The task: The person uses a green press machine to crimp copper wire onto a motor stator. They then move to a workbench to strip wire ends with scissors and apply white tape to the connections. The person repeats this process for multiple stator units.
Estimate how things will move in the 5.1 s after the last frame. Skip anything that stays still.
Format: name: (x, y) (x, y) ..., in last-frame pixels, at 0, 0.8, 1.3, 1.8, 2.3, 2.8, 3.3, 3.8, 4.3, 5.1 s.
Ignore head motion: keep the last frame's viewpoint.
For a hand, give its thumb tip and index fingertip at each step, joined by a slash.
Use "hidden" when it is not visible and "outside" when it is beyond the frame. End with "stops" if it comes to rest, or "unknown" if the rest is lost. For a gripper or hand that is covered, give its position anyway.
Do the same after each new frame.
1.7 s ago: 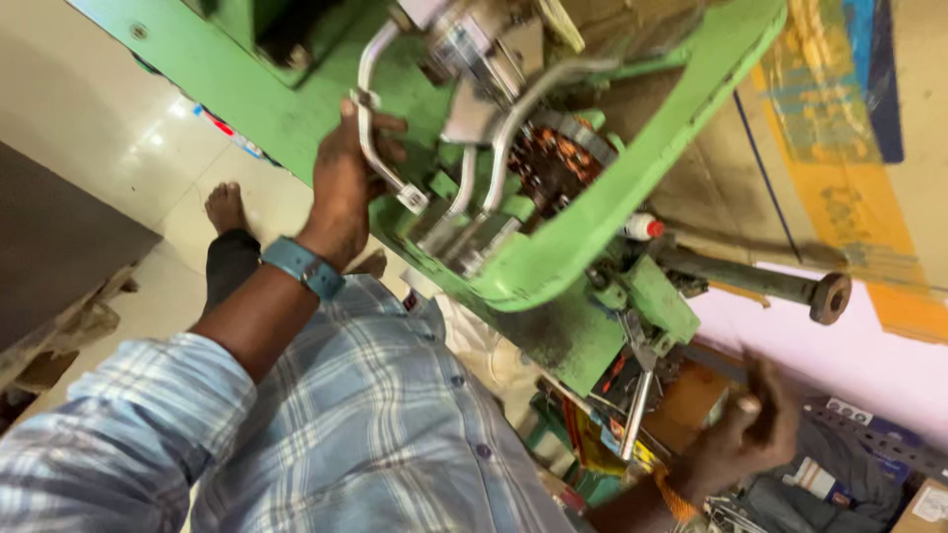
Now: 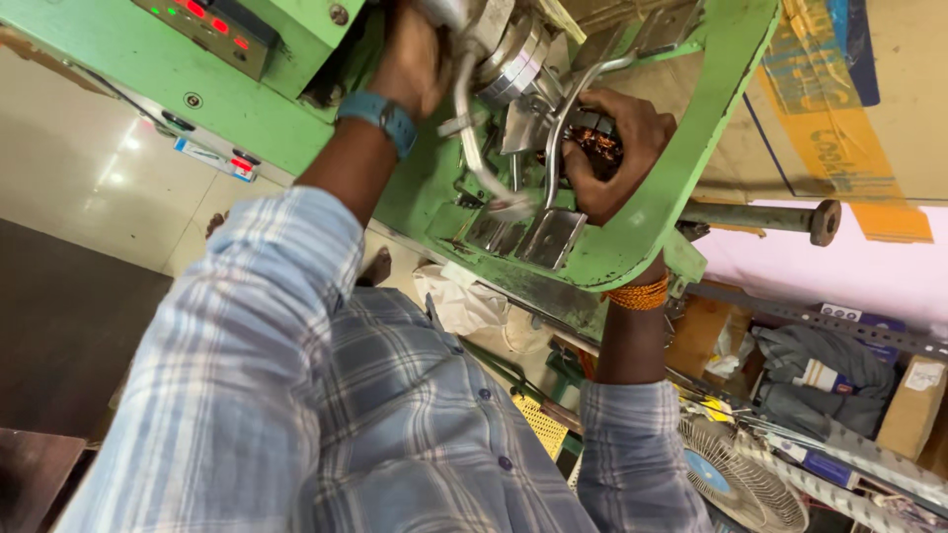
dark round stator with copper coils: (590, 150) (600, 142) (605, 140) (597, 138) (588, 134) (587, 134) (607, 133) (607, 141) (596, 132) (649, 16)
curved steel winding arm: (464, 111) (457, 98) (453, 90) (472, 108) (460, 110) (461, 109) (468, 126) (468, 126) hidden hidden
left hand: outside (500, 81)/(524, 27) (538, 158)/(528, 145) (516, 225)/(515, 207) (495, 233)/(501, 211) (515, 223)/(520, 211) (458, 202)/(481, 147) (97, 97)/(128, 99) (107, 102)/(158, 87) outside/(213, 509)
right hand: (572, 149)/(591, 98) (575, 138)/(596, 101) (581, 147)/(599, 97) (590, 144)/(603, 99) (614, 87)/(594, 83) (620, 81)/(595, 80) (638, 83)/(611, 77) (635, 82)/(624, 77) (619, 94)/(604, 79) outside

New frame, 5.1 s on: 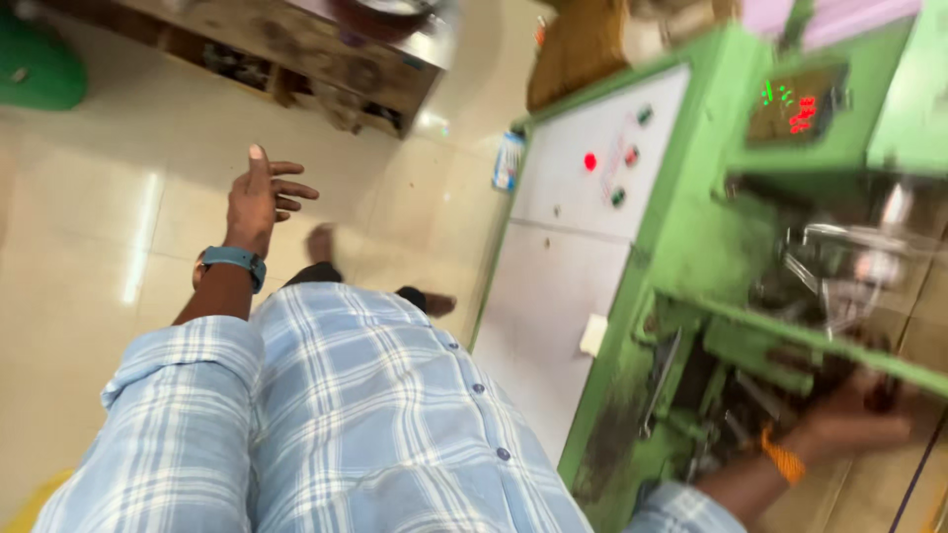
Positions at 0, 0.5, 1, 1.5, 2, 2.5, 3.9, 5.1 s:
left hand: (253, 138)/(305, 165) (100, 196)/(107, 210) outside outside outside outside outside outside
right hand: (876, 373)/(899, 373) (623, 166)/(620, 166) outside outside outside outside outside outside

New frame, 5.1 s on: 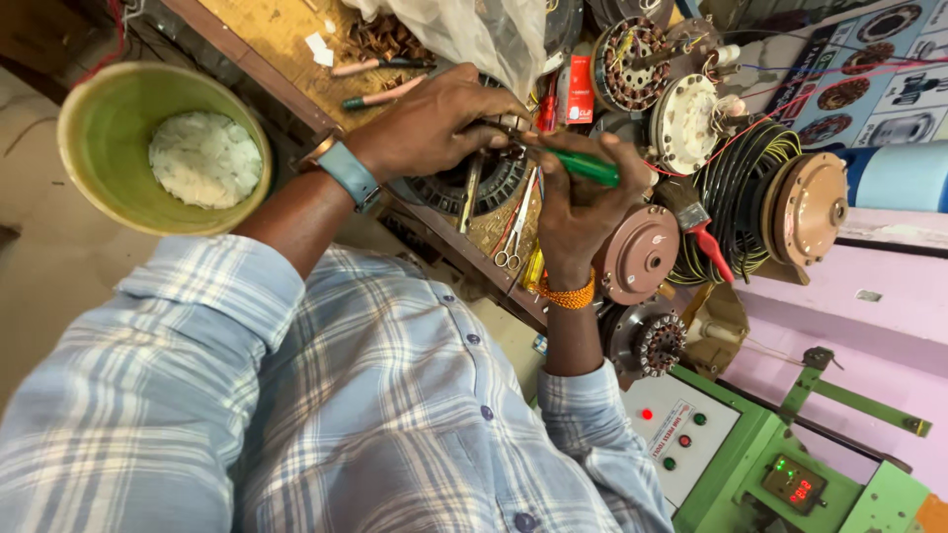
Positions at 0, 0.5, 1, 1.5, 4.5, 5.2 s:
green-handled screwdriver: (572, 160) (598, 156) (596, 148) (589, 150) hidden hidden
copper-wound stator with steel shaft: (486, 130) (483, 131) (486, 135) (491, 134) (435, 178) (435, 178)
steel scissors: (512, 234) (512, 234) (512, 234) (512, 234) (505, 268) (556, 289)
small piece of white insulation tape: (315, 43) (315, 43) (315, 43) (315, 43) hidden (571, 216)
right hand: (545, 156)/(605, 139) (587, 150)/(654, 126) (572, 139)/(633, 112) (568, 139)/(629, 112) (501, 285)/(538, 258) (486, 332)/(493, 281)

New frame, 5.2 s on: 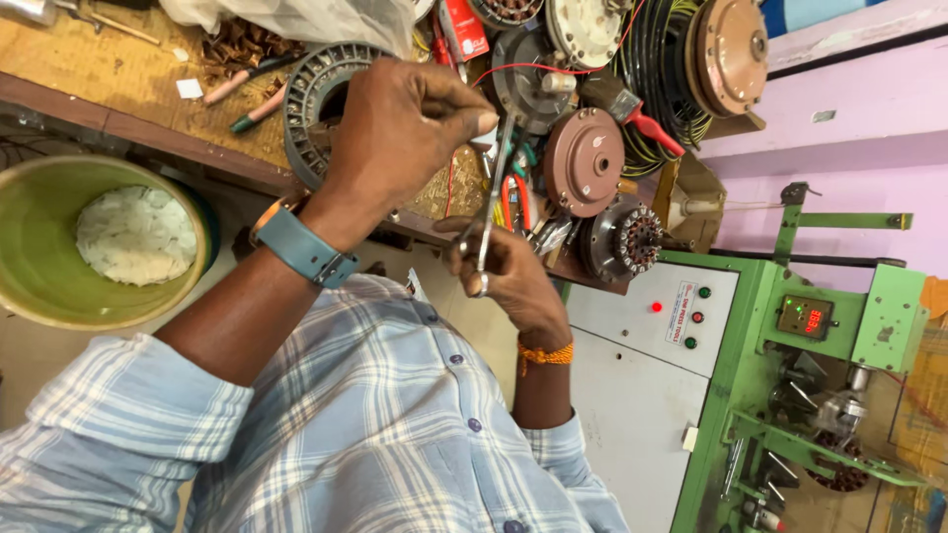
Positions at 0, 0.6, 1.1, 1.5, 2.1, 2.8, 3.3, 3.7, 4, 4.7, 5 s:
steel scissors: (490, 212) (460, 216) (469, 204) (443, 213) (467, 212) (439, 233) (439, 194) stops
small piece of white insulation tape: (484, 136) (457, 141) (454, 102) (460, 135) (471, 144) (447, 144) (440, 243) (450, 235) (473, 219) (455, 208) (469, 197)
left hand: (488, 117)/(487, 113) (462, 108)/(458, 116) (455, 104)/(456, 75) (457, 120)/(456, 119) (469, 120)/(467, 125) (442, 151)/(446, 121) (433, 243)/(430, 237) (446, 234)/(438, 227) (468, 217)/(470, 217) (443, 209)/(441, 201) (466, 202)/(460, 192)
right hand: (454, 281)/(445, 232) (437, 281)/(425, 242) (447, 286)/(425, 219) (429, 302)/(408, 227) (437, 286)/(427, 242) (427, 248)/(433, 226) (462, 222)/(460, 199) (458, 235)/(458, 227) (482, 218)/(489, 216) (460, 202)/(461, 195) (476, 206)/(478, 183)

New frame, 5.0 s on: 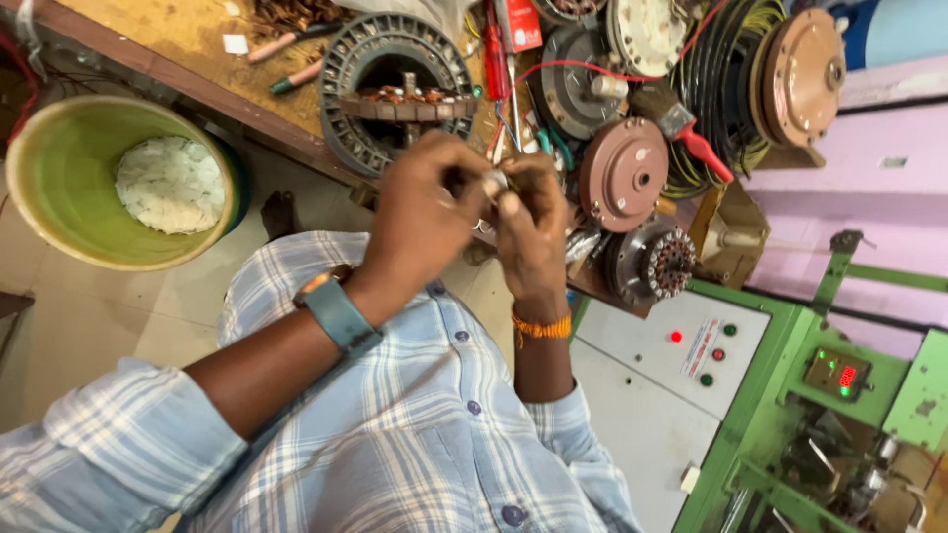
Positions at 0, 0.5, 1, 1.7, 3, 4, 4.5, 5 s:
small piece of white insulation tape: (498, 179) (522, 178) (526, 170) hidden (535, 213) (519, 218) (496, 199) (527, 199)
left hand: (494, 186)/(490, 174) (509, 190)/(512, 166) (521, 170)/(518, 162) (510, 245)/(510, 236) (538, 229)/(541, 205) (516, 216)/(505, 213) (485, 201)/(479, 192) (519, 211)/(519, 192)
right hand: (504, 192)/(510, 169) (525, 186)/(537, 173) (527, 180)/(541, 172) (555, 278)/(556, 275) (542, 224)/(545, 213) (521, 223)/(532, 221) (505, 203)/(502, 196) (525, 208)/(533, 196)

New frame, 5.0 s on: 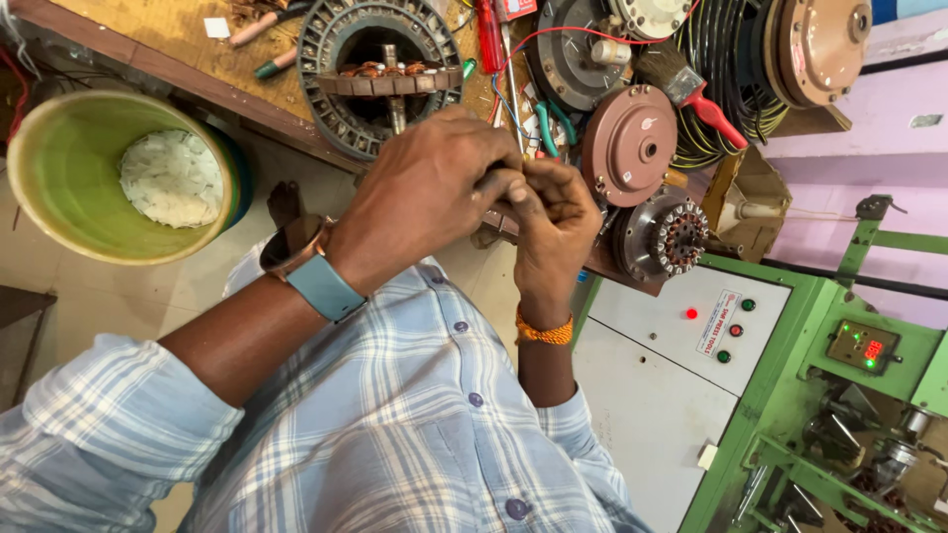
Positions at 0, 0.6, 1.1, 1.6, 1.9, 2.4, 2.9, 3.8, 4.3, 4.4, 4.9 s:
copper-wound stator with steel shaft: (390, 80) (390, 80) (403, 82) (404, 49) (399, 54) (403, 71) (396, 51) (396, 60) (393, 79) (393, 81) (403, 81)
small piece of white insulation tape: (521, 175) (498, 215) (481, 139) (435, 90) (426, 84) (431, 101) (433, 53) (422, 72) (419, 89) stops
left hand: (512, 187)/(511, 167) (485, 215)/(499, 199) (414, 106)/(421, 34) (416, 75)/(421, 11) (407, 76)/(410, 10) (401, 80)/(418, 44) (410, 75)/(416, 32) (422, 82)/(424, 46) (405, 102)/(412, 88) (403, 107)/(404, 91) (413, 103)/(414, 83)
right hand: (521, 184)/(530, 171) (509, 209)/(505, 196) (483, 139)/(491, 135) (447, 97)/(450, 86) (436, 93)/(441, 84) (434, 104)/(445, 101) (442, 45)/(453, 29) (448, 82)/(440, 71) (441, 93)/(439, 85) (435, 94)/(432, 85) (447, 104)/(419, 86)

